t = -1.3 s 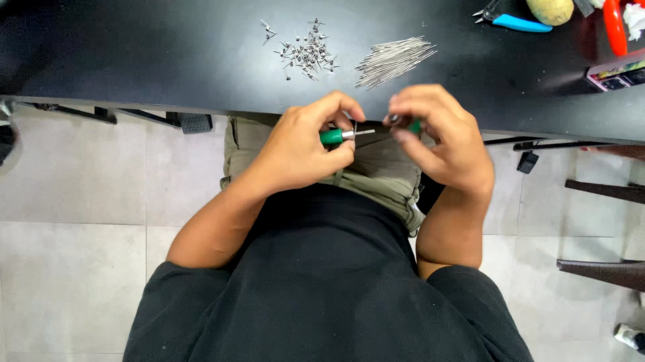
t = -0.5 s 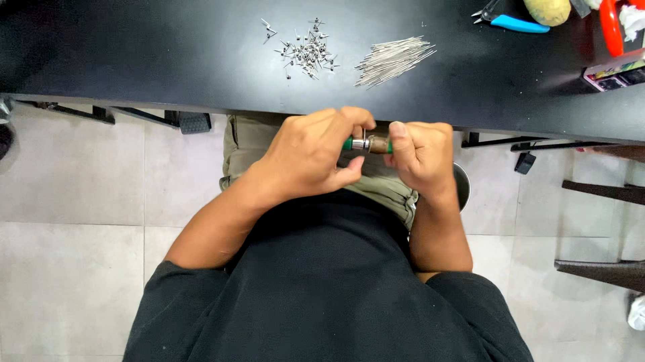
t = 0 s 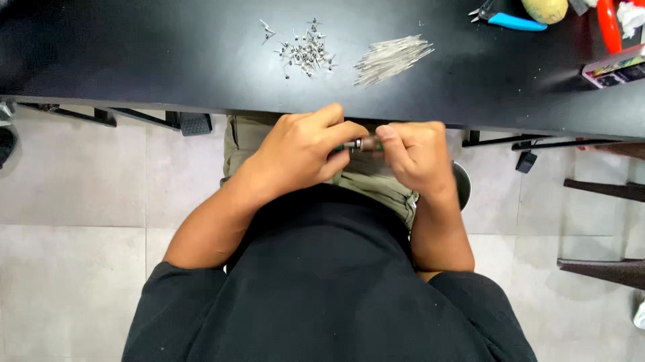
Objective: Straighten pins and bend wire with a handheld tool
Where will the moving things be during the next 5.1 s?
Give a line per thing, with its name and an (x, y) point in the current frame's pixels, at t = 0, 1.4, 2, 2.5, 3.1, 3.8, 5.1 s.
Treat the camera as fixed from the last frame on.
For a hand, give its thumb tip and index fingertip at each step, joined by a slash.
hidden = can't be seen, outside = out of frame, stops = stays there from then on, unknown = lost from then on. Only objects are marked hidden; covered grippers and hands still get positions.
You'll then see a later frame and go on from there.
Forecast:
green-handled tool with thin steel shaft: (346, 146) (274, 67) (348, 142) (338, 137) (340, 141) (352, 143) (307, 88)
green-handled winding tool with brown metal socket: (377, 144) hidden hidden (404, 109) (373, 141) (376, 141) (452, 67)
thin steel wire pin: (360, 145) hidden (373, 129) (354, 134) (358, 140) (361, 142) hidden
left hand: (346, 143)/(367, 120) (311, 68)/(287, 31) (350, 144)/(365, 127) (347, 146)/(363, 126) (346, 149)/(355, 131) (345, 132)/(368, 115) (331, 92)/(330, 46)
right hand: (384, 123)/(387, 159) (416, 65)/(413, 48) (396, 90)/(394, 103) (389, 118)/(384, 101) (376, 143)/(375, 150) (381, 125)/(386, 154) (430, 78)/(428, 48)

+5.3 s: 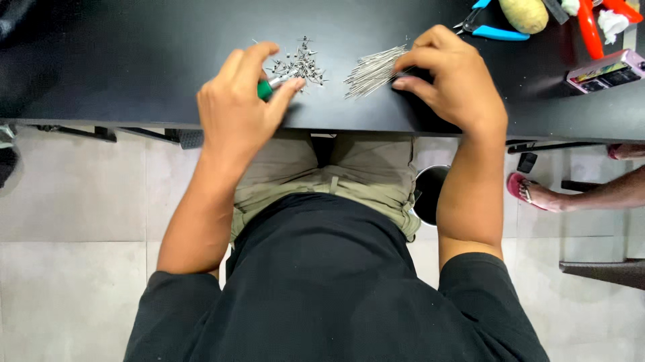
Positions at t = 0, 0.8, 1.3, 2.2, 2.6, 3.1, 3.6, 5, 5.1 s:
green-handled tool with thin steel shaft: (270, 85) (342, 157) (331, 141) (332, 152) (333, 152) (336, 149) (315, 120) (340, 165) (339, 165)
green-handled winding tool with brown metal socket: (429, 88) (400, 118) (381, 137) (360, 148) (364, 148) (367, 149) (423, 86) hidden hidden
thin steel wire pin: hidden (361, 153) (344, 138) (343, 161) (346, 157) (352, 148) hidden hidden hidden
left hand: (304, 78)/(278, 54) (351, 163)/(368, 144) (341, 154)/(345, 128) (334, 150)/(340, 143) (334, 152)/(344, 143) (338, 155)/(357, 135) (329, 130)/(334, 74) (348, 171)/(366, 153) (349, 172)/(366, 158)
right hand: (397, 82)/(396, 65) (367, 134)/(373, 138) (374, 144)/(376, 129) (354, 163)/(353, 141) (363, 151)/(361, 139) (364, 149)/(361, 148) (404, 97)/(397, 70) (368, 140)/(373, 148) (367, 141)/(371, 149)

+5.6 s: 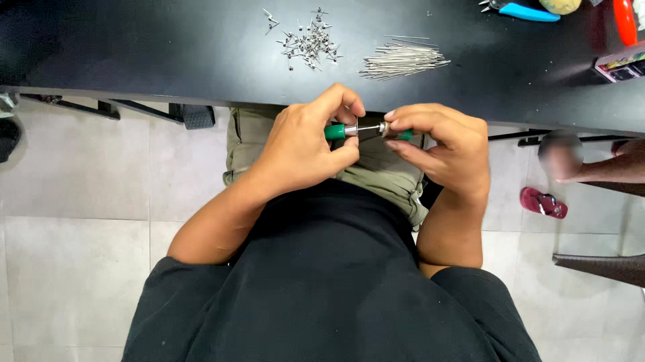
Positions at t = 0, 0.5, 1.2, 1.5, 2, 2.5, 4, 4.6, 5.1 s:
green-handled tool with thin steel shaft: (343, 131) (351, 137) (350, 140) (347, 139) (348, 137) (285, 60) (344, 125) (348, 136) (347, 138)
green-handled winding tool with brown metal socket: (396, 131) (383, 137) (377, 139) (381, 139) (378, 137) hidden (397, 123) (380, 135) (380, 138)
thin steel wire pin: (358, 129) (365, 152) (358, 147) (363, 139) (364, 137) hidden hidden hidden hidden
thin steel wire pin: hidden hidden hidden hidden hidden hidden (359, 121) (363, 151) (361, 149)
left hand: (351, 147)/(360, 115) (353, 151)/(363, 126) (348, 141)/(363, 131) (347, 139)/(371, 116) (347, 140)/(374, 104) (319, 57)/(298, 27) (355, 140)/(362, 111) (354, 148)/(360, 127) (351, 140)/(364, 125)
right hand: (384, 137)/(391, 122) (384, 137)/(381, 141) (387, 125)/(384, 146) (382, 128)/(379, 145) (388, 124)/(384, 148) (428, 70)/(428, 56) (393, 128)/(394, 105) (383, 138)/(380, 142) (376, 140)/(370, 135)

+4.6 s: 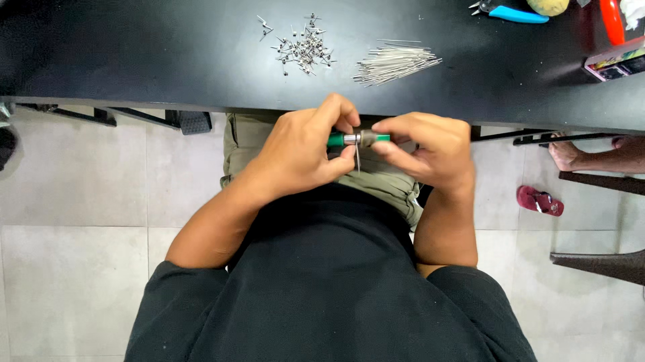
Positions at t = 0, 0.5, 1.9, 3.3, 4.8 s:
green-handled tool with thin steel shaft: (343, 140) (342, 142) (338, 120) (330, 124) (340, 130)
green-handled winding tool with brown metal socket: (375, 138) (375, 141) (419, 106) hidden (392, 129)
thin steel wire pin: (358, 154) (356, 152) (359, 117) hidden hidden
left hand: (349, 151)/(355, 130) (346, 144)/(358, 128) (347, 136)/(359, 67) (344, 129)/(353, 117) (349, 145)/(354, 120)
right hand: (377, 141)/(375, 144) (371, 143)/(365, 138) (404, 117)/(402, 93) (401, 66)/(403, 70) (385, 134)/(391, 127)

